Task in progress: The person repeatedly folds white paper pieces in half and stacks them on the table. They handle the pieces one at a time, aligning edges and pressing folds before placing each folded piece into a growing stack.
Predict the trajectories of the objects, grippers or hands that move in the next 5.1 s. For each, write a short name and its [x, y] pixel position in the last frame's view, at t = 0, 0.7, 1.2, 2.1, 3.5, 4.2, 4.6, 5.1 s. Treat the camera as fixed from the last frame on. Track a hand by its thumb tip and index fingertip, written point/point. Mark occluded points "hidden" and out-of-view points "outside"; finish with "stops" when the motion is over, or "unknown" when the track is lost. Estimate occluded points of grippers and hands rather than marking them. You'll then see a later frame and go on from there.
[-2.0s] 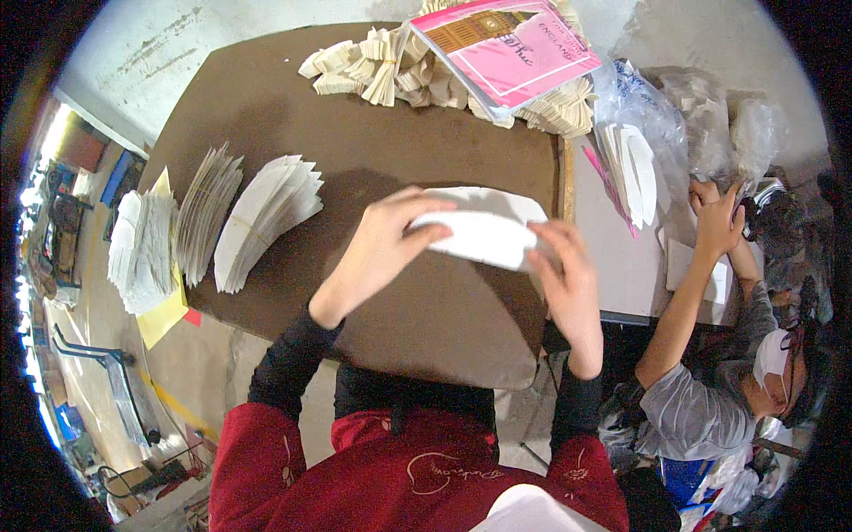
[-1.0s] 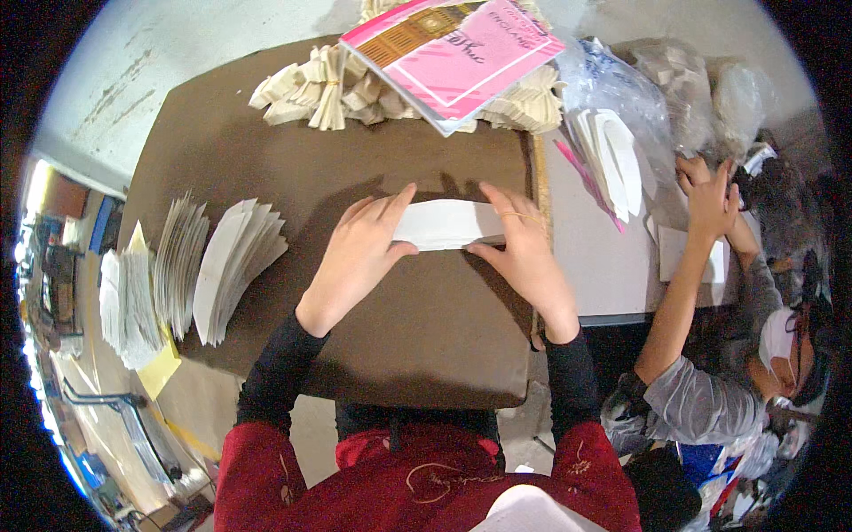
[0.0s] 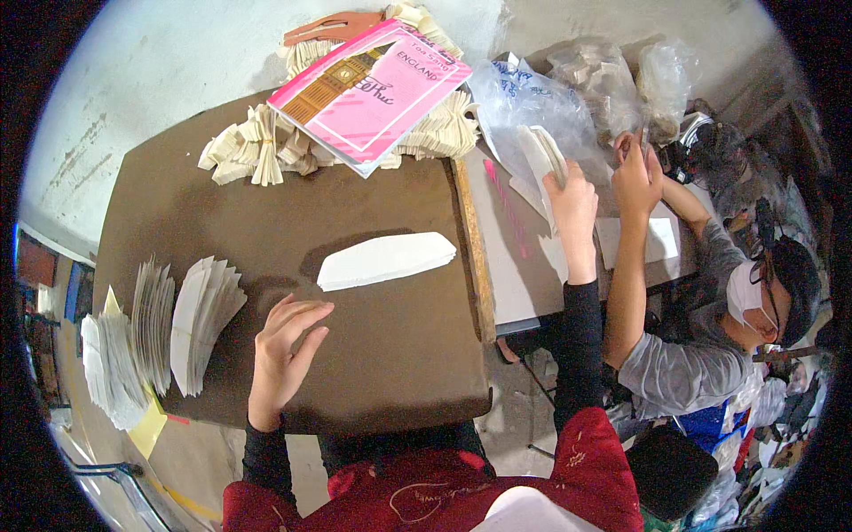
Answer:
loose bundle of white paper pieces: [545, 162] [412, 350] [393, 355] [412, 384] [433, 399] [379, 383] stops
few curved white paper pieces: hidden [420, 295] [420, 295] [378, 323] [421, 344] [376, 319] [374, 321] [365, 323]
left hand: [323, 329]/[327, 307] [381, 369]/[389, 332] [374, 380]/[370, 327] [378, 399]/[385, 373] [385, 407]/[409, 394] [341, 370]/[337, 332] [348, 336]/[343, 322] [358, 346]/[364, 330]
right hand: [548, 173]/[565, 162] [434, 382]/[427, 318] [436, 376]/[431, 326] [431, 337]/[421, 294] [475, 339]/[473, 325] [435, 334]/[427, 315] [424, 329]/[414, 309] [414, 331]/[385, 319]

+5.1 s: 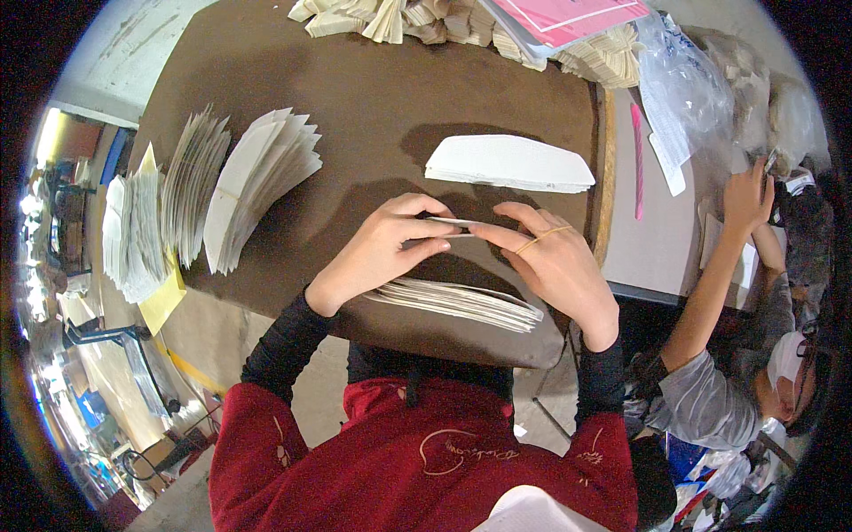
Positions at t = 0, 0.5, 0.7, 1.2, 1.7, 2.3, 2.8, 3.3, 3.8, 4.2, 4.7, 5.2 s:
few curved white paper pieces: [459, 227] [496, 216] [499, 226] [486, 237] [482, 246] [483, 231] [478, 217] [480, 220] [483, 221] [485, 224] [510, 152] [506, 157]
left hand: [442, 252]/[455, 236] [426, 230]/[436, 218] [420, 231]/[446, 209] [435, 252]/[457, 196] [433, 240]/[450, 219] [431, 232]/[452, 202] [411, 206]/[417, 200] [420, 215]/[421, 210] [412, 216]/[435, 175] [408, 216]/[435, 188] [439, 136]/[444, 126] [446, 161]/[444, 141]
right hand: [513, 255]/[488, 231] [554, 265]/[565, 221] [549, 257]/[554, 215] [545, 263]/[544, 229] [546, 260]/[539, 234] [547, 256]/[544, 238] [555, 255]/[545, 226] [550, 257]/[541, 229] [549, 254]/[547, 220] [551, 253]/[546, 226] [597, 167]/[594, 153] [586, 166]/[584, 153]

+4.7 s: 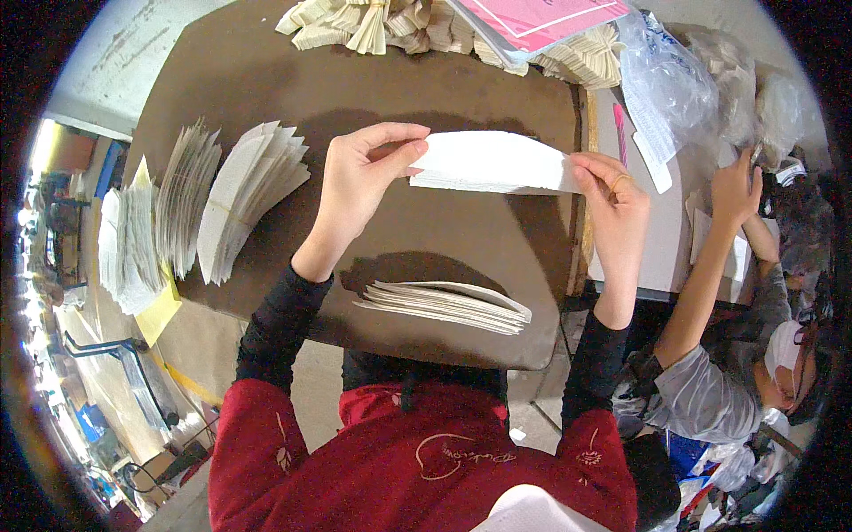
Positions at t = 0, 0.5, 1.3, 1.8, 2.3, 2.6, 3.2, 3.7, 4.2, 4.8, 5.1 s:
loose bundle of white paper pieces: [446, 306] [446, 306] [452, 308] [453, 309] [438, 326] stops
small bunch of white paper pieces: hidden hidden hidden [457, 285] [492, 244] [481, 254] [487, 261] [495, 257] [494, 266] [482, 292] [502, 291]
left hand: [422, 145]/[427, 134] [429, 169]/[427, 149] [424, 296]/[441, 269] [416, 330]/[438, 296] [408, 326]/[423, 269] [424, 258]/[449, 223] [447, 263]/[471, 258] [445, 265]/[472, 263] [444, 282]/[467, 272] [449, 296]/[481, 276] [465, 290]/[488, 280]
right hand: [580, 168]/[576, 154] [570, 167]/[567, 155] [513, 310]/[510, 283] [508, 293]/[505, 289] [553, 285]/[557, 271] [538, 277]/[537, 268] [540, 269]/[537, 270] [541, 261]/[540, 266] [530, 267]/[522, 272] [499, 263]/[492, 280] [527, 263]/[524, 281]

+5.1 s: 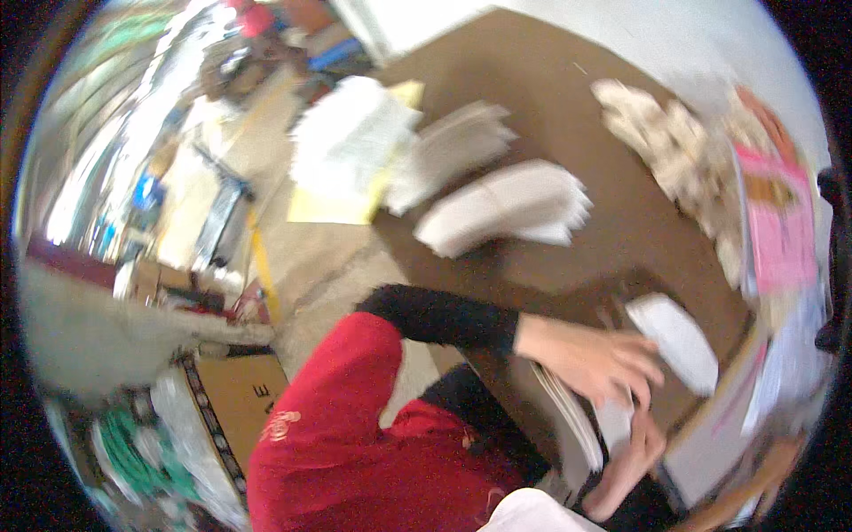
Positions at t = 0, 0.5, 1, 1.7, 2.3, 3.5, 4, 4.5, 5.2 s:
small bunch of white paper pieces: [614, 423] [641, 374] [636, 364] [645, 367] [650, 284] [635, 364] [640, 364] [642, 357] [652, 280]
left hand: [602, 406]/[619, 410] [610, 400]/[626, 407] [616, 349]/[641, 347] [643, 333]/[649, 370] [630, 259]/[650, 294] [637, 326]/[638, 365] [633, 336]/[637, 360] [634, 320]/[639, 353] [624, 248]/[641, 279]
right hand: [638, 415]/[626, 425] [657, 405]/[642, 413] [652, 413]/[673, 397] [680, 392]/[717, 377] [638, 423]/[649, 416] [677, 391]/[687, 376] [674, 389]/[699, 379] [671, 393]/[688, 393] [630, 437]/[638, 447]

